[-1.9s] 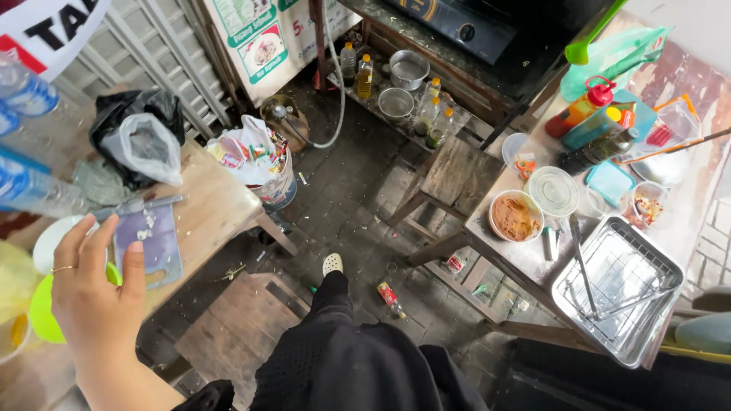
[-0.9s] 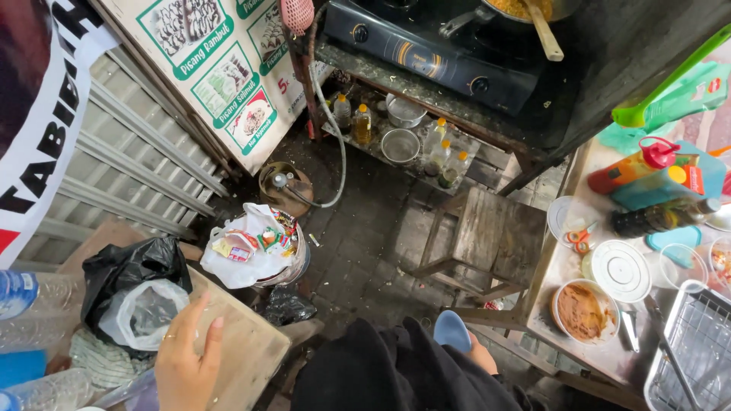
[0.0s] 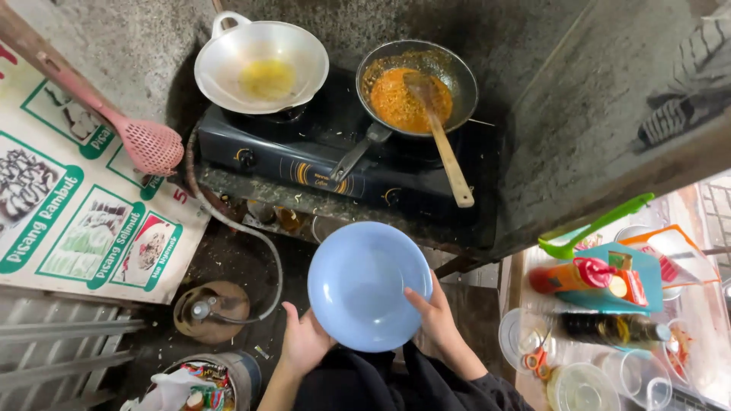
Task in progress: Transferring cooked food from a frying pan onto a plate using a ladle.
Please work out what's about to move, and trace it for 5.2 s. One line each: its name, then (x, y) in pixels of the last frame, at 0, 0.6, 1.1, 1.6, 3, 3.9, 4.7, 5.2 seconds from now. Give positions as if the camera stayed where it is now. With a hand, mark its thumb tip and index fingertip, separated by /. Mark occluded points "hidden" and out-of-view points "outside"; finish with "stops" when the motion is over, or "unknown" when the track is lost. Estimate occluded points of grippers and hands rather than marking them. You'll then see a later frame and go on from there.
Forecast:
light blue plastic plate: (369, 285) (292, 185) (312, 170) (319, 170) (324, 175) (314, 174) (320, 166) (323, 167)
wooden spatula: (441, 139) (433, 110) (474, 133) (487, 91) (455, 130) (436, 124) (443, 121) (436, 124)
orange cooked noodles: (408, 100) (408, 100) (397, 81) (399, 82) (404, 84) stops
left hand: (291, 302)/(338, 293) (300, 161)/(313, 155) (327, 139)/(351, 148) (333, 145)/(353, 153) (338, 159)/(356, 158) (337, 157)/(349, 158) (339, 155)/(349, 157) (332, 156)/(350, 162)
right hand: (406, 290)/(410, 264) (435, 169)/(444, 143) (482, 138)/(484, 132) (492, 84)/(492, 87) (468, 156)/(466, 156) (433, 167)/(441, 164) (432, 170)/(420, 174) (432, 178)/(423, 180)

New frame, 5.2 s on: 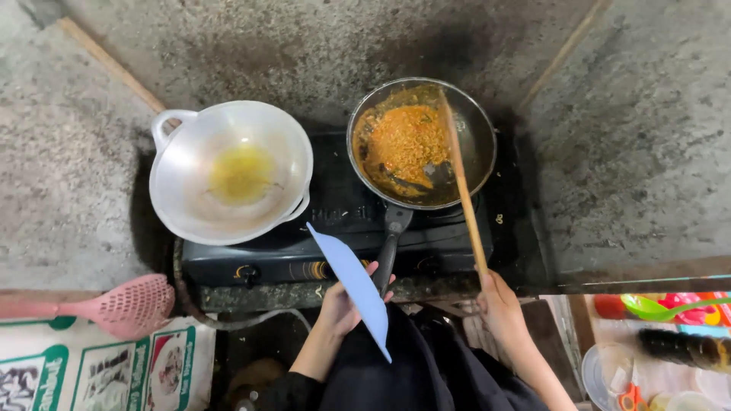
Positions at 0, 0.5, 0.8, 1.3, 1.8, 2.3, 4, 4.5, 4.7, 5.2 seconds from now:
light blue plastic plate: (351, 289) (314, 312) (287, 341) (273, 401) outside outside hidden hidden hidden hidden
wooden spatula: (466, 200) (453, 201) (356, 175) (236, 179) (221, 176) (219, 180) (208, 179) stops
green plastic ladle: (690, 306) (690, 306) hidden hidden hidden hidden outside (529, 192) (492, 150) (424, 95)
left hand: (358, 276)/(377, 267) (301, 301)/(323, 285) (287, 330)/(299, 321) (275, 384)/(281, 373) outside/(268, 406) (259, 402)/(264, 396) unknown
right hand: (488, 276)/(471, 270) (455, 250)/(466, 238) (375, 227)/(382, 204) (241, 212)/(252, 198) (235, 207)/(248, 207) (239, 218)/(246, 197) (726, 318)/(718, 325) (518, 198)/(520, 159) (492, 161)/(495, 128) (443, 134)/(434, 115)

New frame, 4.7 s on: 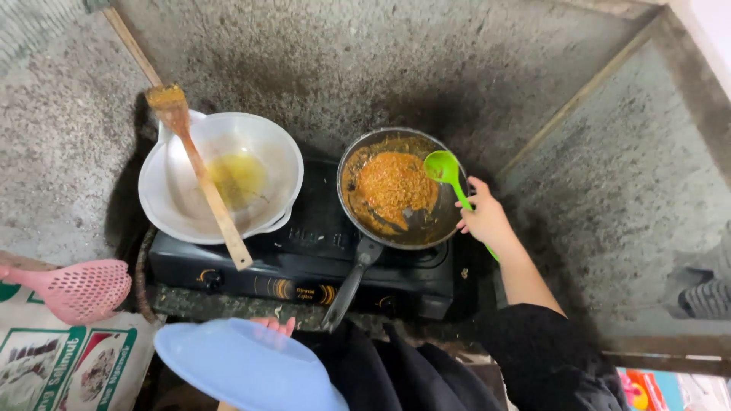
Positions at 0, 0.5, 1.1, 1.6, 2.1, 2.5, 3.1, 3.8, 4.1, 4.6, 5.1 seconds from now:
light blue plastic plate: hidden hidden (298, 369) (293, 355) (295, 346) (283, 347) (283, 350) (286, 323) (295, 317) (300, 322) (301, 323)
green plastic ladle: (461, 198) (416, 155) (394, 191) (401, 169) (414, 170) (426, 183) (429, 165) (426, 212) (452, 191) (410, 189) (410, 199)
orange cooked noodles: (395, 184) (393, 178) (393, 178) (384, 184) (391, 191) (397, 192) (387, 199) (385, 205) (388, 203) (378, 200) (380, 201)
right hand: (465, 211)/(473, 183) (428, 179)/(423, 161) (400, 196)/(391, 184) (404, 176)/(397, 169) (414, 179)/(406, 171) (432, 191)/(426, 184) (430, 187)/(434, 173) (437, 223)/(437, 217) (456, 204)/(457, 202) (426, 209)/(424, 201) (424, 216)/(424, 206)

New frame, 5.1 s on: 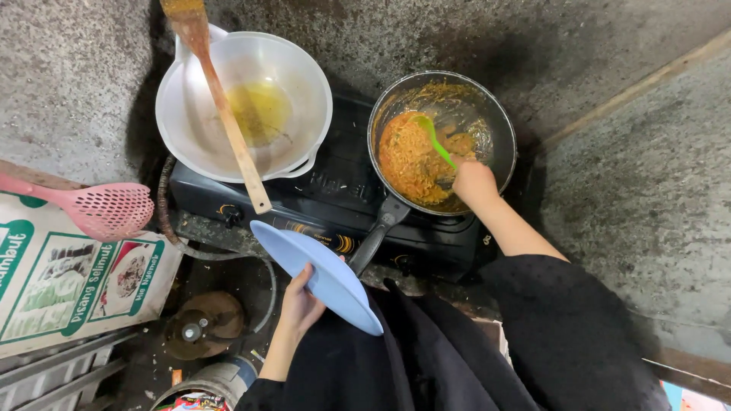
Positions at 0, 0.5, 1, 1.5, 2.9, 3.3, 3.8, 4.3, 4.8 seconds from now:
light blue plastic plate: (318, 276) (322, 265) (314, 203) (358, 131) (446, 119) (441, 114) (404, 112) (300, 182) (337, 224)
green plastic ladle: (447, 158) (444, 183) (480, 155) (530, 107) (501, 151) (503, 144) (526, 114) (439, 144) (489, 157)
orange cooked noodles: (415, 158) (404, 165) (439, 141) (480, 96) (448, 125) (447, 118) (415, 114) (314, 178) (349, 219)
left hand: (315, 257)/(324, 253) (317, 258)/(323, 252) (274, 228)/(280, 218) (333, 147)/(325, 129) (406, 119)/(403, 117) (401, 118)/(401, 114) (362, 125)/(364, 122) (258, 210)/(269, 190) (292, 246)/(311, 236)
right hand: (458, 178)/(461, 166) (454, 188)/(450, 182) (503, 164)/(499, 155) (569, 114)/(554, 113) (523, 192)/(517, 173) (522, 187)/(522, 165) (536, 158)/(535, 139) (462, 162)/(452, 150) (501, 180)/(499, 162)

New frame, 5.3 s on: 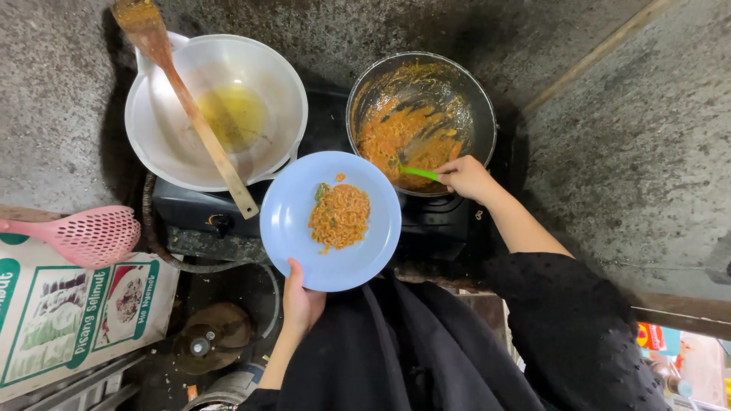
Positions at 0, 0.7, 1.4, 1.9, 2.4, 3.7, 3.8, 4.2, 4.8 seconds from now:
light blue plastic plate: (330, 220) (322, 201) (383, 128) (393, 132) (383, 128) (293, 218) (297, 221) (322, 232) (327, 233)
green plastic ladle: (427, 174) (465, 128) (508, 83) (456, 127) (451, 132) (428, 169) (423, 151) (443, 127) (421, 161)
orange cooked noodles: (339, 215) (331, 196) (389, 130) (398, 135) (390, 133) (303, 216) (306, 220) (330, 231) (335, 231)
left hand: (288, 248)/(304, 238) (286, 230)/(294, 216) (360, 149)/(352, 135) (350, 143)/(354, 137) (325, 140)/(342, 136) (246, 257)/(264, 234) (249, 262)/(267, 241) (269, 270)/(292, 251) (273, 267)/(295, 249)
right hand: (439, 178)/(437, 174) (494, 137)/(489, 130) (554, 90)/(538, 92) (490, 142)/(481, 132) (497, 167)/(480, 154) (445, 179)/(444, 173) (442, 170)/(440, 161) (455, 152)/(454, 138) (438, 165)/(436, 161)

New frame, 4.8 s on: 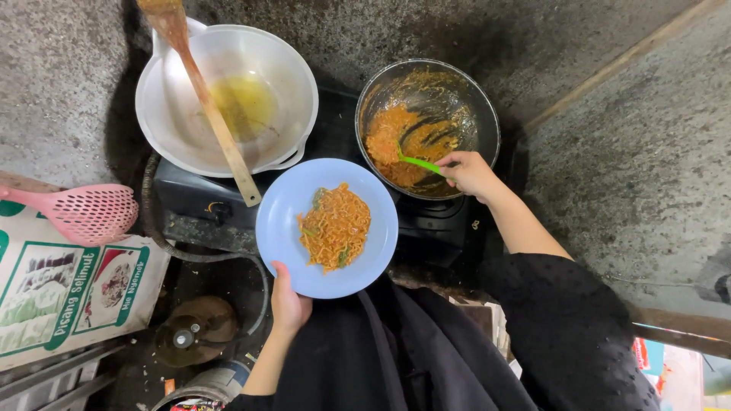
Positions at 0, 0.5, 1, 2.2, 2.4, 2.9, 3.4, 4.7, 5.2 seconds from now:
light blue plastic plate: (327, 227) (331, 190) (372, 146) (413, 133) (409, 130) (341, 144) (331, 232) stops
green plastic ladle: (425, 164) (463, 130) (506, 95) (485, 146) (509, 114) (476, 129) (428, 120) (452, 117) (481, 114)
orange cooked noodles: (335, 226) (338, 190) (377, 151) (415, 139) (412, 135) (346, 145) (335, 230) stops
left hand: (271, 257)/(294, 241) (283, 213)/(298, 199) (333, 153)/(333, 148) (362, 140)/(375, 137) (358, 140)/(373, 138) (293, 174)/(305, 159) (282, 264)/(294, 249) (284, 271)/(294, 258) (282, 272)/(292, 257)
right hand: (442, 169)/(439, 165) (491, 139)/(487, 132) (538, 107)/(532, 101) (519, 177)/(509, 164) (543, 160)/(541, 143) (488, 148)/(484, 140) (447, 137)/(443, 130) (469, 126)/(463, 130) (501, 129)/(492, 129)

